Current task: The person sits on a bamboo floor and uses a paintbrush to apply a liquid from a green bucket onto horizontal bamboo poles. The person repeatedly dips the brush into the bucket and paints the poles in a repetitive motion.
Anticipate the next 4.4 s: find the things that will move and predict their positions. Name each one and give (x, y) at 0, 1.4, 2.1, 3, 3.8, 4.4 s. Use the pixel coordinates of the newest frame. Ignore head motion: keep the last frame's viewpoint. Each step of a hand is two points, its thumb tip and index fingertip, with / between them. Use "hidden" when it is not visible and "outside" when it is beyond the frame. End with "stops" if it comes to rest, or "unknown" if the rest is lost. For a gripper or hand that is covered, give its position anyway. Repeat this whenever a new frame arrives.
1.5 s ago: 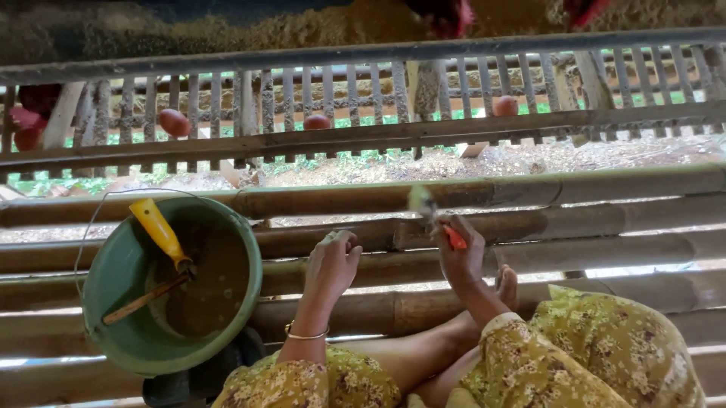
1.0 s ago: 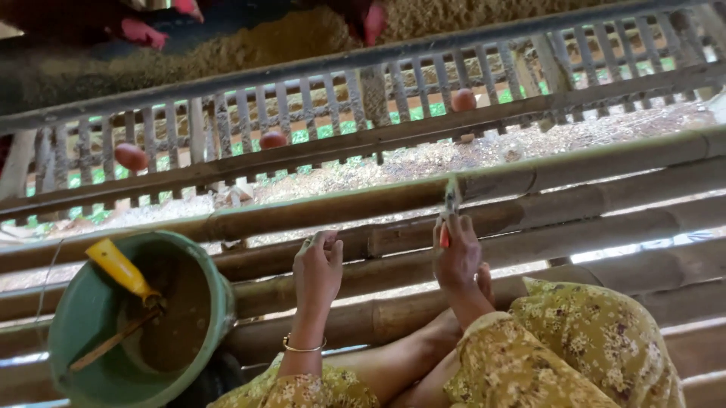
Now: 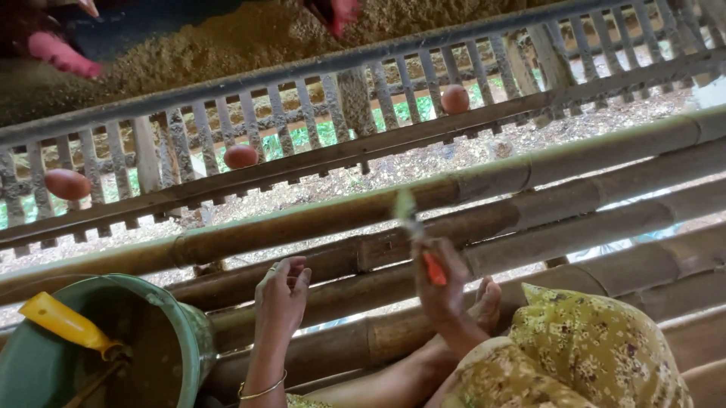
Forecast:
paintbrush with orange handle: (417, 236) (431, 225) (447, 215) (415, 234) (450, 213) (411, 193)
right hand: (415, 247)/(415, 247) (428, 229)/(426, 233) (439, 221)/(443, 226) (413, 237)/(413, 240) (437, 223)/(439, 221) (410, 191)/(410, 191)

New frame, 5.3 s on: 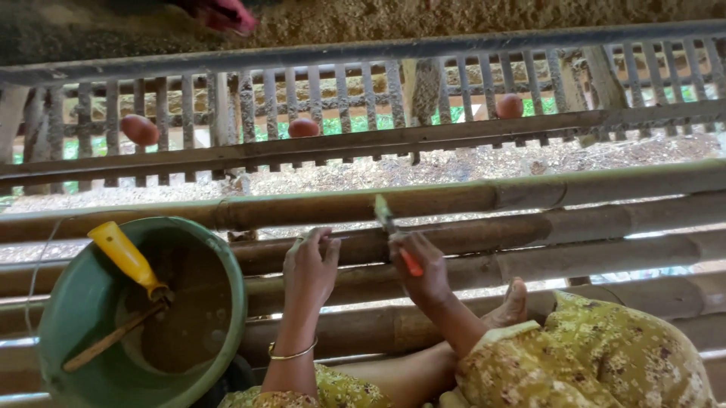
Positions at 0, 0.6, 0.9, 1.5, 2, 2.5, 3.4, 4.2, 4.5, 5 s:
paintbrush with orange handle: (396, 236) (360, 216) (191, 271) (169, 296) (338, 226) (340, 227) (291, 206) (292, 242) (293, 240) (272, 229)
left hand: (337, 242)/(332, 234) (310, 256)/(317, 277) (235, 314)/(217, 324) (216, 317)/(217, 325) (278, 266)/(272, 256) (294, 254)/(297, 257) (283, 273)/(264, 252) (272, 267)/(251, 251) stops
right hand: (392, 247)/(391, 250) (361, 210)/(362, 216) (184, 277)/(186, 275) (171, 309)/(174, 304) (345, 230)/(340, 226) (340, 231)/(338, 226) (293, 200)/(291, 200) (289, 256)/(285, 252) (287, 251)/(285, 250) (281, 244)/(279, 239)

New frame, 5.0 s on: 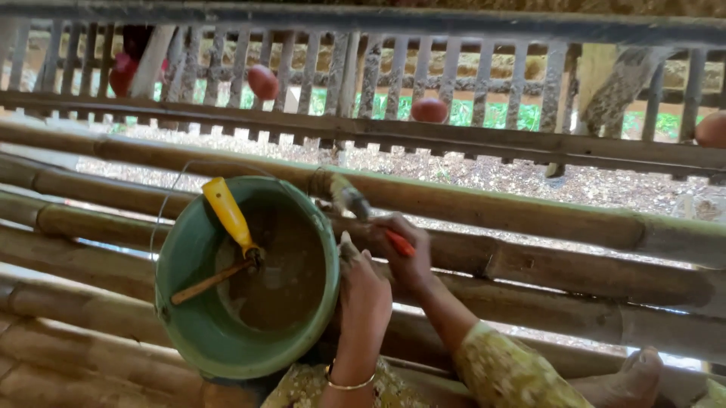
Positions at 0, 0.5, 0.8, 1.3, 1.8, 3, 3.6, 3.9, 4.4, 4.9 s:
paintbrush with orange handle: (370, 215) (373, 215) (363, 227) (389, 246) (420, 253) (449, 239) (407, 240) (463, 258) (565, 266) (570, 262)
left hand: (365, 252)/(344, 232) (383, 274)/(367, 252) (387, 279)/(373, 261) (387, 282)/(379, 259) (392, 274)/(388, 273) (400, 271)/(391, 254) (399, 270)/(386, 252) (396, 263)/(386, 247) (412, 271)/(401, 252) (428, 272)/(416, 255)
right hand: (375, 233)/(375, 228) (376, 229)/(375, 222) (370, 242)/(366, 235) (393, 270)/(391, 257) (421, 273)/(421, 268) (446, 252)/(449, 250) (407, 259)/(408, 256) (456, 276)/(452, 274) (550, 273)/(552, 275) (565, 271)/(569, 269)

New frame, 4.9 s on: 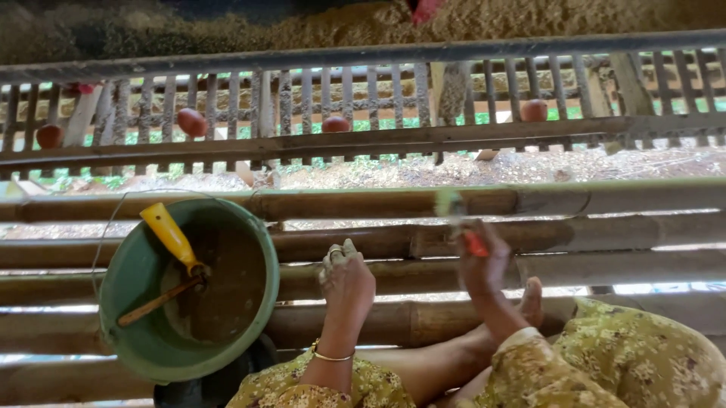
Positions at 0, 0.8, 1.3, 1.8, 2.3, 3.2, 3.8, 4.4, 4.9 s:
paintbrush with orange handle: (462, 223) (523, 212) (475, 223) (483, 219) (508, 203) (460, 203) (407, 234) (364, 257) (261, 239)
left hand: (357, 254)/(347, 245) (408, 249)/(401, 227) (396, 253)/(387, 230) (385, 244)/(377, 223) (387, 242)/(380, 221) (356, 234)/(345, 217) (362, 236)/(351, 236) (375, 256)/(369, 281) (257, 274)/(239, 268)
right hand: (460, 231)/(461, 228) (511, 218)/(524, 203) (472, 230)/(473, 229) (475, 221)/(478, 215) (487, 209)/(486, 212) (452, 210)/(448, 213) (407, 246)/(408, 245) (393, 295)/(370, 285) (291, 256)/(291, 243)

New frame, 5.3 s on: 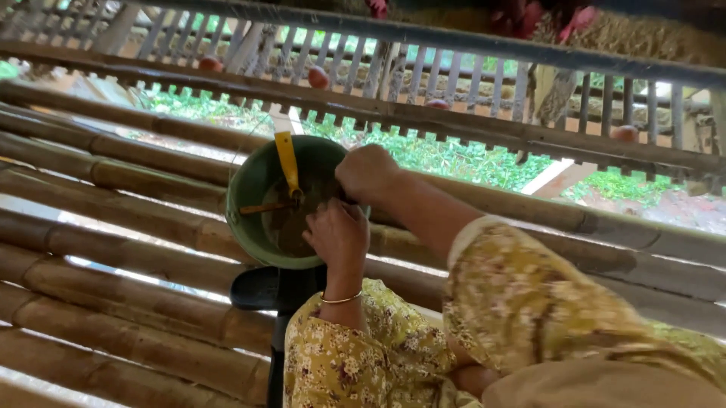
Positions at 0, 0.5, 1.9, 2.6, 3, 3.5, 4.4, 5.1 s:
paintbrush with orange handle: (401, 188) (427, 202) (386, 197) (517, 225) (535, 237) (513, 236) (499, 229) (547, 238)
green bucket: (296, 201) (296, 201) (299, 196) (305, 200) (318, 202) (328, 202) (364, 210) (371, 209)
left hand: (352, 210)/(348, 218) (379, 200)/(366, 180) (375, 192)/(376, 165) (380, 210)/(372, 185) (392, 221)/(385, 193) (399, 225)/(393, 198) (438, 241)/(433, 208) (445, 239)/(442, 212)
right hand: (350, 180)/(360, 187) (448, 212)/(449, 212) (401, 201)/(405, 206) (533, 227)/(535, 229) (556, 254)/(561, 259) (565, 258)/(565, 266) (522, 250)/(522, 249) (585, 259)/(583, 266)

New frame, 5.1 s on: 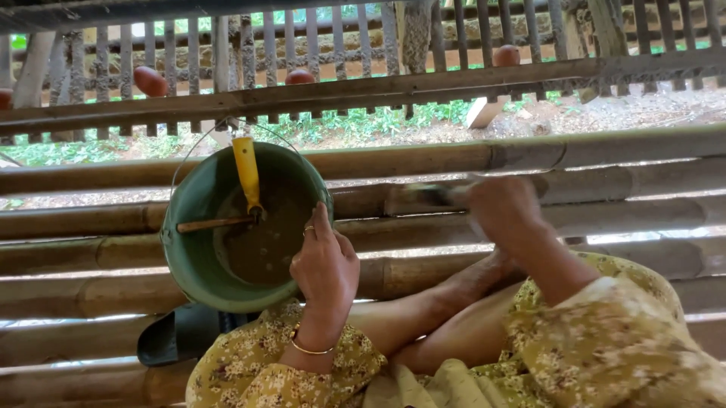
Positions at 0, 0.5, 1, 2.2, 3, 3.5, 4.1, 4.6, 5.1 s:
paintbrush with orange handle: (445, 196) (411, 201) (378, 206) (475, 178) (469, 188) (475, 190) (469, 190) (537, 173) (489, 181)
green bucket: (247, 227) (247, 223) (248, 226) (279, 215) stops
left hand: (333, 235)/(322, 207) (331, 234)/(320, 205) (333, 235)/(323, 206) (354, 229)/(348, 201) (359, 219)/(348, 205) (360, 219)/(350, 204) (359, 220)/(350, 206) (362, 218)/(348, 203) (378, 208)/(350, 172)
right hand: (484, 208)/(484, 214) (438, 206)/(438, 217) (410, 214)/(411, 225) (497, 187)/(497, 195) (488, 190)/(487, 197) (487, 191)/(481, 185) (471, 194)/(467, 186) (529, 172)/(527, 170) (486, 184)/(484, 187)

